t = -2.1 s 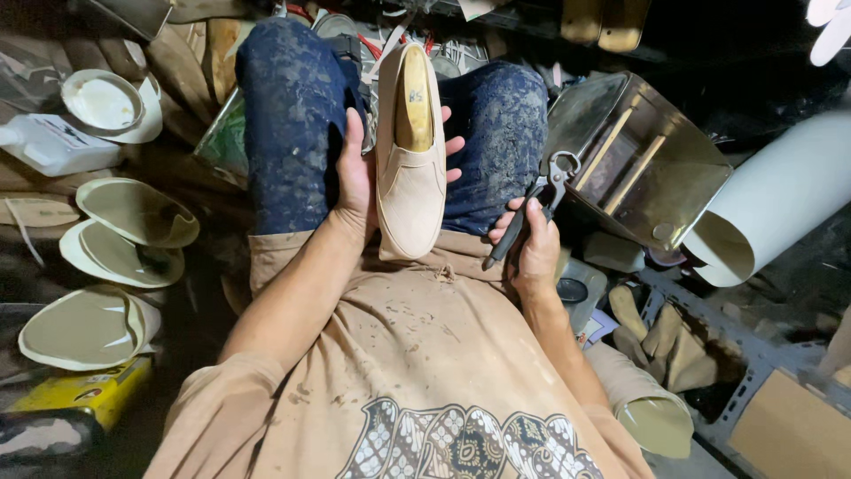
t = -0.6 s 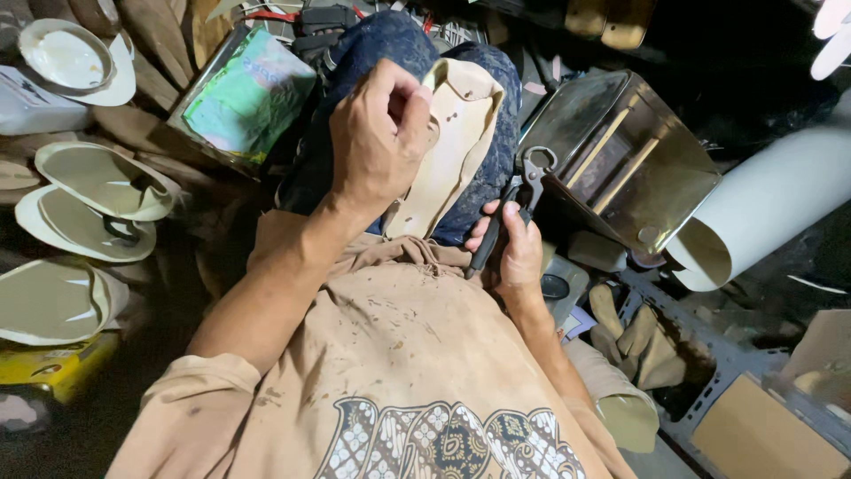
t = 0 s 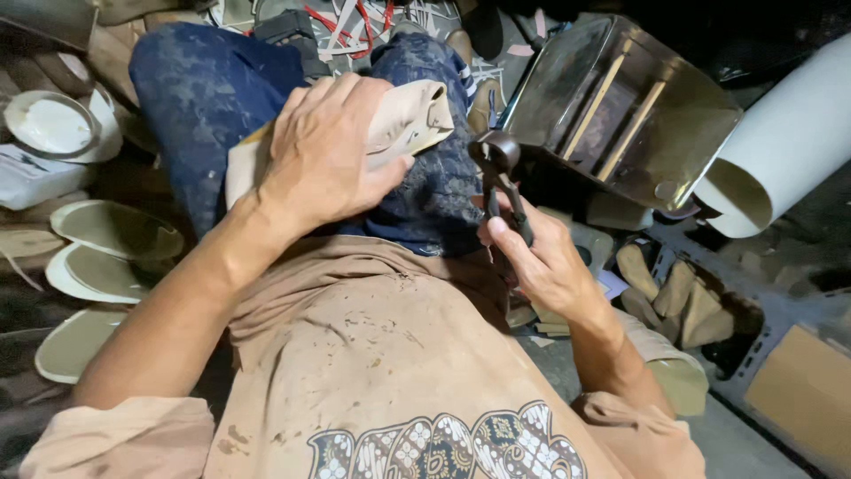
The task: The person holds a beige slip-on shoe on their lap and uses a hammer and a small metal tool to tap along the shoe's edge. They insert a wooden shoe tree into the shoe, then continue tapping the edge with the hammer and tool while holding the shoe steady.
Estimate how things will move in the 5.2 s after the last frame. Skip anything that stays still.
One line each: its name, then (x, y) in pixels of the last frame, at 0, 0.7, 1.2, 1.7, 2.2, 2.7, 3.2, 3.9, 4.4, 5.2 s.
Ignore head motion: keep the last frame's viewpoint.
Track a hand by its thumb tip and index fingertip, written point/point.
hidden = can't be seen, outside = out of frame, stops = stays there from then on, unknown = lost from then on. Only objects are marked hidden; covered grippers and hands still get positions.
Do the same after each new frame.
beige slip-on shoe on a wooden last: (348, 140) (355, 143) (348, 153) (348, 158) (345, 134) (360, 128) (350, 131) (352, 152) (357, 145) (362, 125)
black-handled metal pincers: (505, 189) (492, 184) (486, 212) (488, 214) (477, 184) (472, 176) (473, 177) (466, 203) (471, 193) (481, 158)
left hand: (412, 168)/(388, 106) (414, 138)/(386, 115) (428, 167)/(411, 107) (417, 176)/(420, 116) (410, 156)/(422, 88) (412, 152)/(425, 88) (413, 153)/(425, 91) (418, 180)/(432, 114) (456, 143)/(435, 119) (414, 129)/(402, 118)
right hand: (498, 230)/(483, 233) (499, 204)/(465, 217) (495, 239)/(491, 190) (492, 253)/(486, 218) (472, 226)/(469, 223) (475, 220)/(467, 185) (483, 219)/(475, 184) (472, 227)/(470, 208) (472, 213)/(470, 197) (475, 191)/(486, 149)

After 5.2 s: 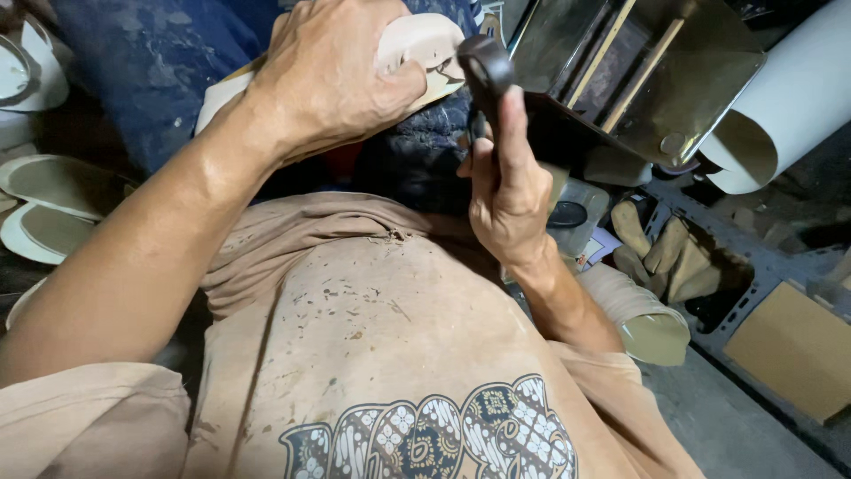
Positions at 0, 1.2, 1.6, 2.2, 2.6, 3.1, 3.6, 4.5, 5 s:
beige slip-on shoe on a wooden last: (348, 77) (350, 82) (349, 78) (347, 90) (338, 83) (334, 96) stops
black-handled metal pincers: (487, 120) (451, 204) (488, 124) (487, 144) (485, 157) (482, 110) (495, 116) (479, 161) (495, 111)
left hand: (410, 84)/(395, 69) (417, 105)/(412, 21) (417, 104)/(416, 18) (417, 114)/(419, 32) (410, 96)/(407, 15) (407, 108)/(407, 34) (397, 114)/(395, 50) (422, 98)/(409, 50) (409, 115)/(407, 49)
right hand: (477, 157)/(493, 110) (484, 212)/(485, 187) (525, 152)/(503, 102) (494, 182)/(510, 188) (494, 185)/(504, 179) (505, 142)/(511, 124) (524, 126)/(516, 101) (494, 183)/(507, 167) (507, 147)/(526, 136)

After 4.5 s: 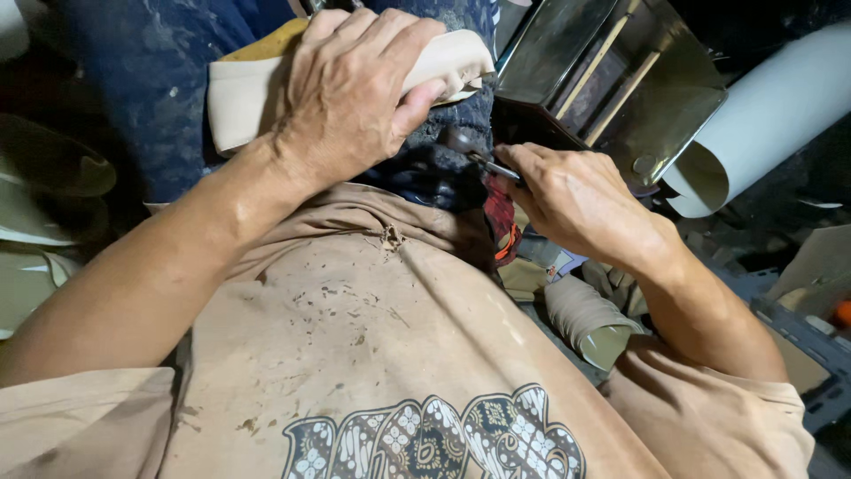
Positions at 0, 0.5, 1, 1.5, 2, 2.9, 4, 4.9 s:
beige slip-on shoe on a wooden last: (348, 82) (346, 87) (354, 101) (354, 107) (357, 101) (338, 89) (375, 100) (374, 110)
black-handled metal pincers: (489, 164) (512, 115) (501, 144) (492, 159) (502, 146) (456, 245) stops
cobbler's hammer with wooden handle: hidden hidden hidden hidden hidden hidden (594, 115) (560, 109)
left hand: (441, 94)/(435, 42) (429, 110)/(435, 42) (425, 117)/(431, 61) (462, 116)/(438, 77) (451, 117)/(451, 59) (474, 77)/(437, 40) (436, 115)/(466, 29) (448, 107)/(465, 26)
right hand: (502, 188)/(514, 173) (521, 152)/(539, 142) (509, 145)/(505, 136) (504, 175)/(515, 161) (519, 176)/(518, 149) outside (558, 129)/(539, 117) (524, 126)/(507, 122)

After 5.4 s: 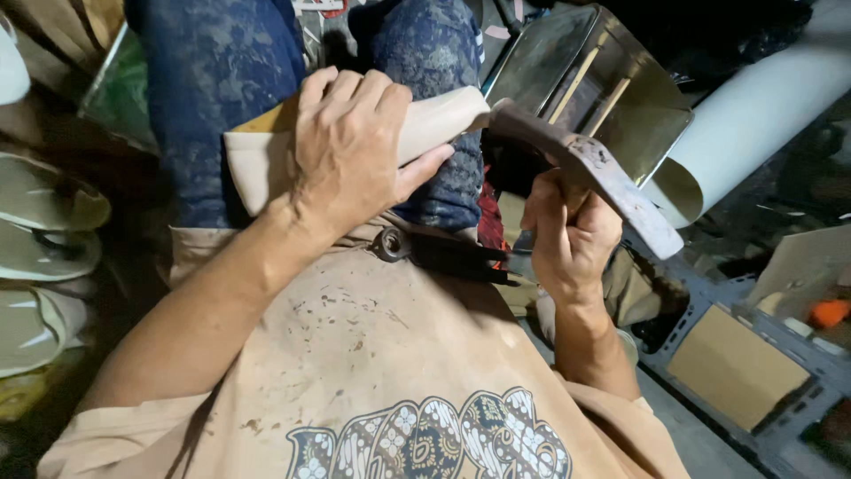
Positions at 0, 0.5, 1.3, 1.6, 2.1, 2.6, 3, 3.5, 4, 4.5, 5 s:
beige slip-on shoe on a wooden last: (356, 144) (351, 150) (385, 177) (385, 187) (363, 126) (281, 76) (277, 61) (279, 50) (293, 61) (297, 70) (343, 110)
black-handled metal pincers: (441, 257) (441, 257) (441, 257) (441, 257) (441, 257) (441, 257) (441, 257) (441, 257) (444, 251) (491, 241) (478, 201)
cobbler's hammer with wooden handle: (580, 170) (513, 204) (662, 145) (630, 158) (638, 152) outside outside outside stops
left hand: (452, 158)/(397, 123) (450, 162)/(397, 127) (424, 230)/(396, 145) (367, 234)/(367, 202) (385, 251)/(370, 239) (217, 71)/(278, 13) (182, 50)/outside (173, 39)/outside (183, 46)/(310, 0) (194, 46)/(295, 4) (281, 98)/(377, 66)
right hand: (554, 191)/(549, 167) (492, 203)/(498, 189) (626, 161)/(615, 162) (600, 171)/(591, 174) (603, 155)/(592, 148) unknown

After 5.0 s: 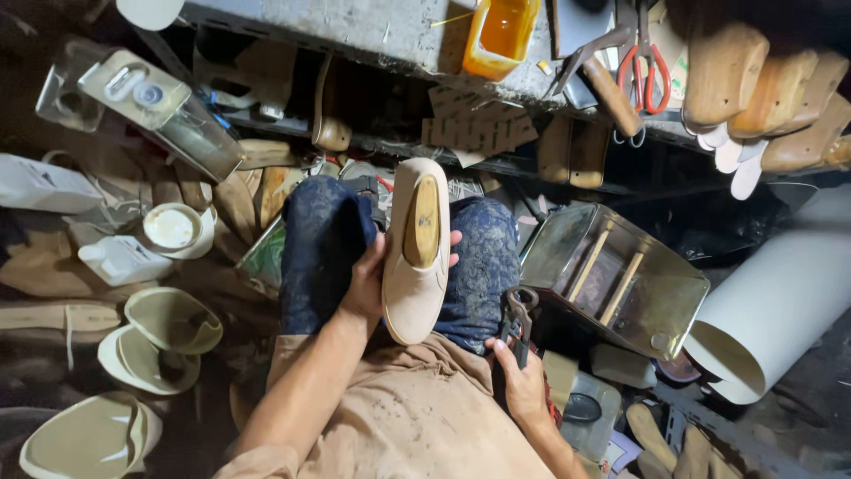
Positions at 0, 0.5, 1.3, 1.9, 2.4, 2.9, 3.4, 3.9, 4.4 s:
beige slip-on shoe on a wooden last: (416, 250) (412, 246) (400, 233) (427, 259) (438, 251) (437, 259) (434, 304) (447, 260) (467, 246)
black-handled metal pincers: (513, 335) (511, 333) (513, 332) (494, 193) (516, 204) (520, 251) (513, 234) (490, 188) (482, 177)
left hand: (380, 242)/(439, 229) (379, 240)/(438, 228) (372, 220)/(404, 210) (383, 250)/(385, 248) (455, 222)/(445, 207) (438, 247)/(431, 208) (424, 283)/(409, 245) (428, 260)/(414, 235) (435, 249)/(417, 232)
right hand: (501, 351)/(488, 353) (500, 347)/(489, 352) (495, 348)/(486, 348) (443, 235)/(468, 228) (472, 233)/(478, 226) (495, 282)/(495, 276) (455, 281)/(472, 263) (443, 228)/(461, 217) (447, 216)/(459, 204)

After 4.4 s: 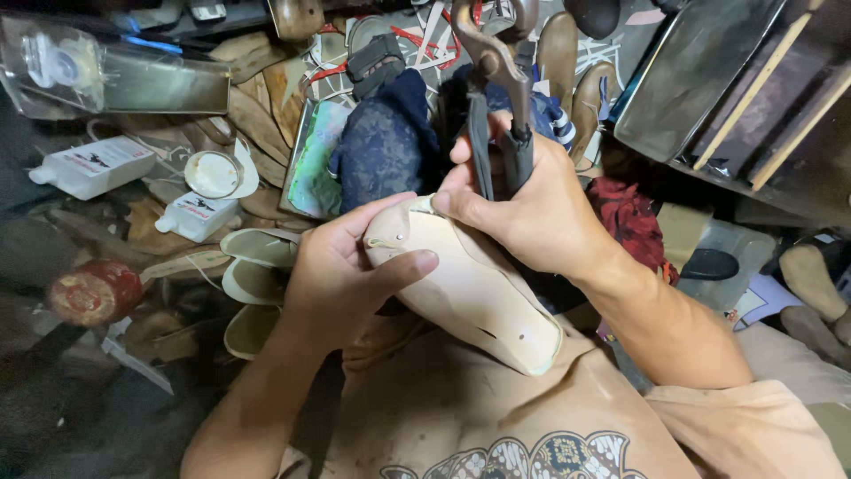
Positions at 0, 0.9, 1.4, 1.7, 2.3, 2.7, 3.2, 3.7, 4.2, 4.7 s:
beige slip-on shoe on a wooden last: (463, 282) (407, 275) (440, 253) (415, 255) (411, 296) (405, 289) (393, 293) (394, 291) (398, 296) (407, 283)
black-handled metal pincers: (497, 100) (457, 359) (503, 362) (485, 349) (463, 352) (478, 350) (475, 328) (480, 317) (486, 310) (478, 312)
left hand: (428, 267)/(416, 207) (387, 318)/(374, 288) (411, 309)/(423, 298) (398, 297)/(394, 287) (393, 334)/(379, 293) (386, 340)/(381, 295) (371, 330)/(371, 285) (370, 321)/(370, 282) (371, 340)/(380, 294) (379, 314)/(389, 273)
right hand: (441, 202)/(459, 173) (461, 401)/(475, 395) (503, 408)/(512, 371) (485, 396)/(486, 383) (477, 394)/(471, 367) (480, 395)/(493, 402) (484, 363)/(483, 352) (491, 344)/(485, 321) (499, 339)/(508, 319) (493, 351)/(511, 327)

